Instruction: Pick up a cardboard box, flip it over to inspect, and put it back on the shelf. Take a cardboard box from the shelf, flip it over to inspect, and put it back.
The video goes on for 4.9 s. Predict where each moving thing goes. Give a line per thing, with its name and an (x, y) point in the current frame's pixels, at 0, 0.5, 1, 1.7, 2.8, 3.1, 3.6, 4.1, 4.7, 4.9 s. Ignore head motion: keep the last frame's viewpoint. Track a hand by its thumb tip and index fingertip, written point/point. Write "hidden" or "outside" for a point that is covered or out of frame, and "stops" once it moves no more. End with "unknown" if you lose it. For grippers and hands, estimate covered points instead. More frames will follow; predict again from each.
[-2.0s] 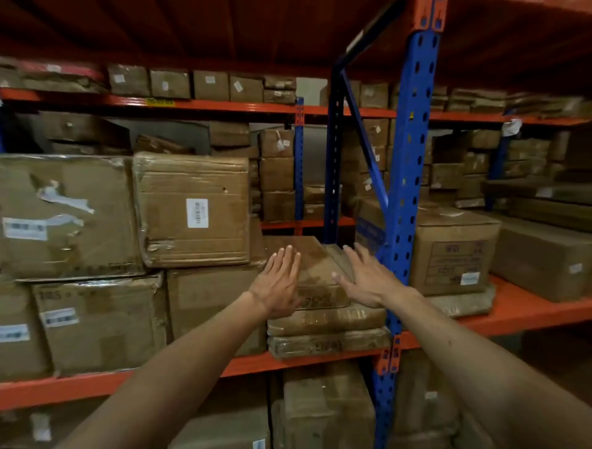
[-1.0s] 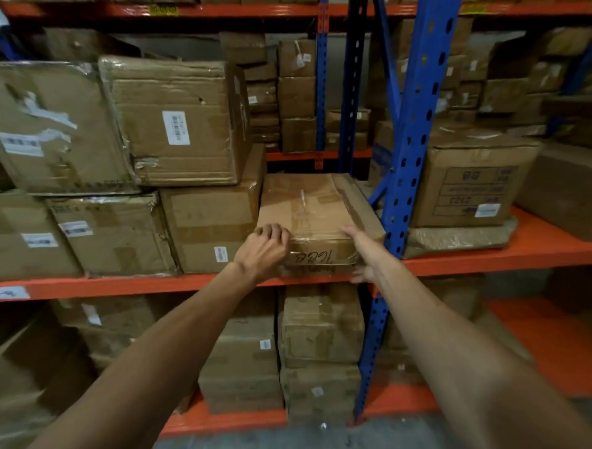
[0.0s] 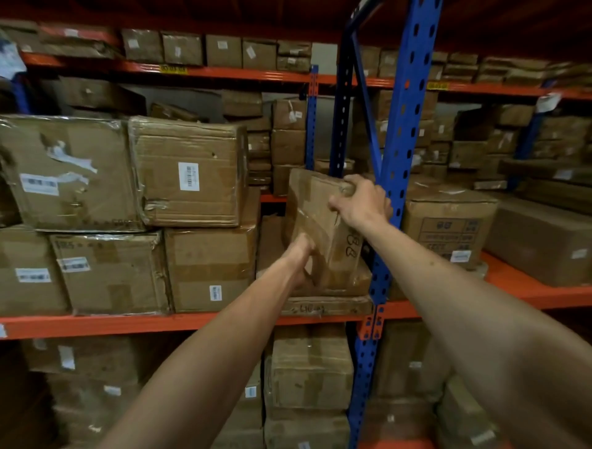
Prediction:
flat cardboard box with handwritten number: (324, 227) (321, 263) (320, 242) (300, 247) (290, 248) stops
creased cardboard box with barcode label: (189, 172) (189, 172) (189, 172) (189, 172) (189, 172) (189, 172) (195, 175) (192, 186) (188, 195) (192, 195)
left hand: (307, 239)/(324, 254) (342, 208)/(331, 217) (320, 188)/(296, 192) (286, 275)/(279, 243) (245, 213)/(243, 206) (151, 144)/(118, 131) (158, 120)/(152, 118) (149, 121)/(141, 117) (125, 223)/(166, 233) (135, 232)/(170, 227)
right hand: (326, 198)/(346, 177) (319, 233)/(358, 212) (347, 263)/(335, 272) (326, 251)/(344, 258) (296, 222)/(310, 206) (232, 189)/(260, 170) (204, 196)/(235, 176) (214, 205)/(243, 186) (189, 152)/(227, 98) (161, 132)/(216, 114)

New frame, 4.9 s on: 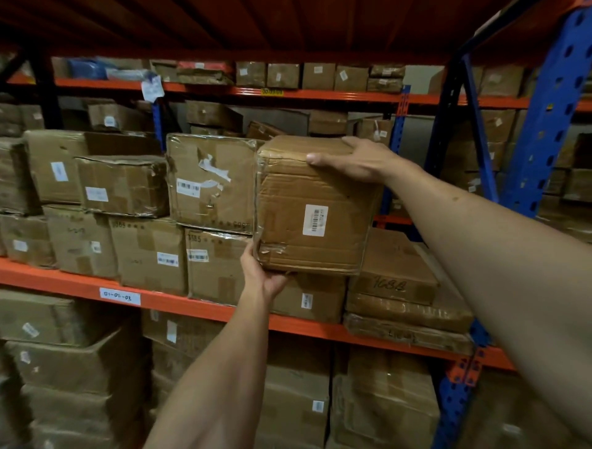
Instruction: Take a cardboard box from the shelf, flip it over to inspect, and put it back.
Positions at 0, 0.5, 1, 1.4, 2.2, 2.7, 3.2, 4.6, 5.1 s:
creased cardboard box with barcode label: (316, 208) (333, 188) (336, 166) (317, 195) (311, 190) stops
large cardboard box with torn white label: (213, 183) (213, 183) (213, 183) (213, 183) (213, 183) (213, 183) (213, 183) (188, 197) (195, 203)
left hand: (262, 235)/(286, 234) (271, 193)/(287, 188) (298, 113)/(302, 120) (287, 141)/(292, 150) (300, 146)/(286, 150) (283, 154)/(277, 139) (163, 135)/(143, 134) (92, 154)/(136, 168) (118, 211)/(164, 218)
right hand: (310, 153)/(346, 137) (390, 137)/(399, 158) (397, 188)/(378, 192) (365, 200)/(355, 208) (331, 200)/(348, 197) (326, 198)/(354, 198) (267, 145)/(297, 118) (188, 163)/(223, 135) (130, 173)/(170, 133)

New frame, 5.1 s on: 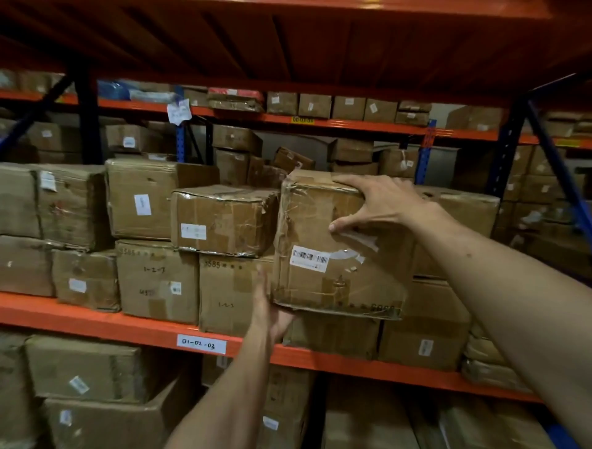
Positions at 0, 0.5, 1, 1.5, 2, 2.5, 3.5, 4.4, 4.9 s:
large cardboard box with torn white label: (344, 248) (347, 242) (336, 231) (352, 173) (352, 238) (353, 251) (332, 218) (348, 232) (342, 225)
left hand: (269, 259)/(301, 263) (330, 272)/(335, 264) (314, 271)/(325, 250) (310, 164)/(302, 149) (313, 219)/(306, 201) (287, 249)/(302, 257) (263, 185)/(278, 186) (340, 190)/(323, 174) (334, 183)/(320, 170)
right hand: (328, 224)/(337, 176) (333, 219)/(336, 173) (340, 203)/(352, 148) (414, 162)/(441, 153) (400, 226)/(413, 230) (380, 231)/(394, 158) (392, 239)/(409, 213) (370, 257)/(416, 231) (362, 250)/(383, 219)

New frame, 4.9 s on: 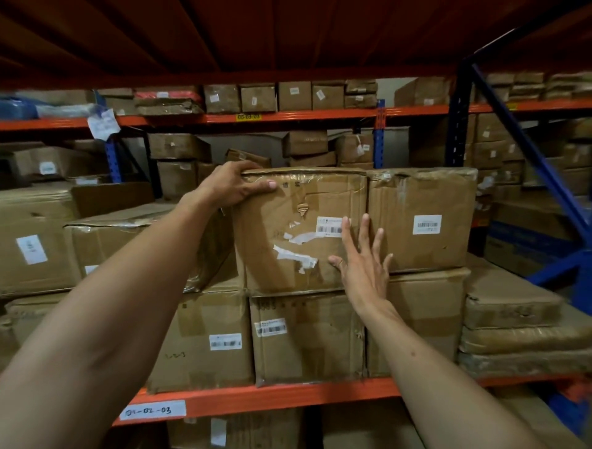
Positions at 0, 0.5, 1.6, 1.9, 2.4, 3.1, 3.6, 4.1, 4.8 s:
low taped cardboard box with white label: (120, 241) (120, 241) (101, 255) (71, 276) (40, 293) (73, 286) (22, 236) (43, 272) (104, 281)
left hand: (280, 183)/(263, 168) (234, 185)/(196, 171) (78, 221)/(103, 256) (43, 230)/(74, 273) (2, 285)/(62, 305) (38, 303)/(89, 288) outside/(58, 205) (56, 148)/(31, 165) (128, 255)/(160, 219)
right hand: (330, 258)/(348, 216) (317, 246)/(343, 203) (170, 216)/(169, 233) (161, 222)/(164, 239) (67, 278)/(158, 196) (24, 285)/(80, 222) (15, 217)/(92, 187) (47, 256)/(152, 278) unknown

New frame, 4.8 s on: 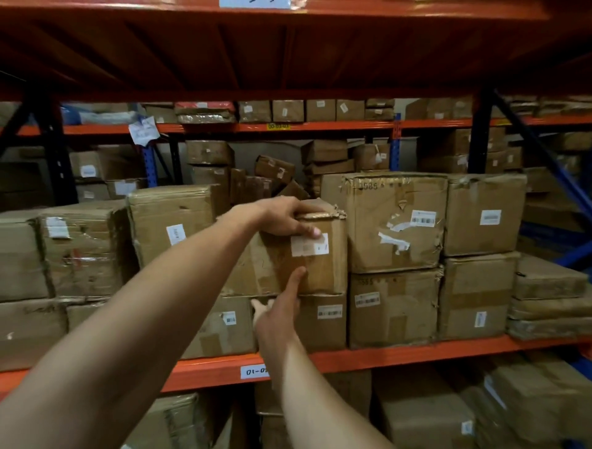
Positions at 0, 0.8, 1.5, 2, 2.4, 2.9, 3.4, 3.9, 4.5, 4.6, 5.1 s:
low taped cardboard box with white label: (291, 252) (291, 254) (295, 239) stops
small square-ended cardboard box with label: (174, 222) (174, 222) (174, 222) (174, 222) (174, 222) (174, 222) (178, 230) (174, 232) (158, 241) (157, 241) (168, 240)
left hand: (322, 231)/(323, 208) (266, 300)/(272, 230) (275, 273)/(281, 217) (274, 269)/(279, 217) (248, 289)/(255, 235) (184, 278)/(150, 244) (141, 218)/(151, 227) (128, 214)/(149, 221) (96, 239)/(139, 253) (97, 245)/(144, 258) (122, 262)/(156, 261)

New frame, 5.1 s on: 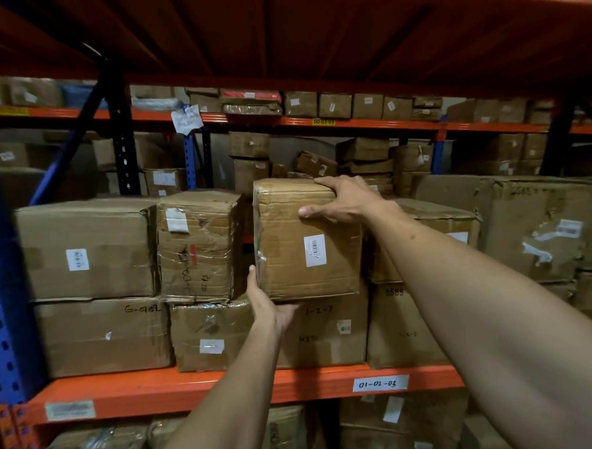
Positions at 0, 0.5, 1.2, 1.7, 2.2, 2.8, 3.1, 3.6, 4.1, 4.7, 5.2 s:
small square-ended cardboard box with label: (308, 241) (319, 231) (318, 191) (320, 246) (319, 241) (317, 236) stops
narrow worn cardboard box with red mark: (199, 245) (199, 245) (199, 245) (199, 245) (199, 245) (199, 245) (199, 245) (199, 247) (203, 246) (211, 245) (223, 235)
left hand: (257, 262)/(283, 262) (267, 250)/(280, 244) (274, 130)/(265, 137) (287, 194)/(281, 203) (306, 207)/(290, 192) (301, 205)/(286, 190) (268, 193)/(242, 176) (151, 197)/(157, 208) (172, 219)/(170, 215) (157, 240)/(186, 267) (186, 244)/(203, 254)
right hand: (299, 209)/(318, 177) (347, 171)/(357, 186) (390, 197)/(360, 210) (368, 243)/(351, 265) (312, 275)/(342, 209) (308, 269)/(340, 208) (298, 263)/(325, 202) (200, 240)/(232, 199) (190, 215)/(223, 198) (190, 205)/(207, 195) (208, 190)/(222, 185)

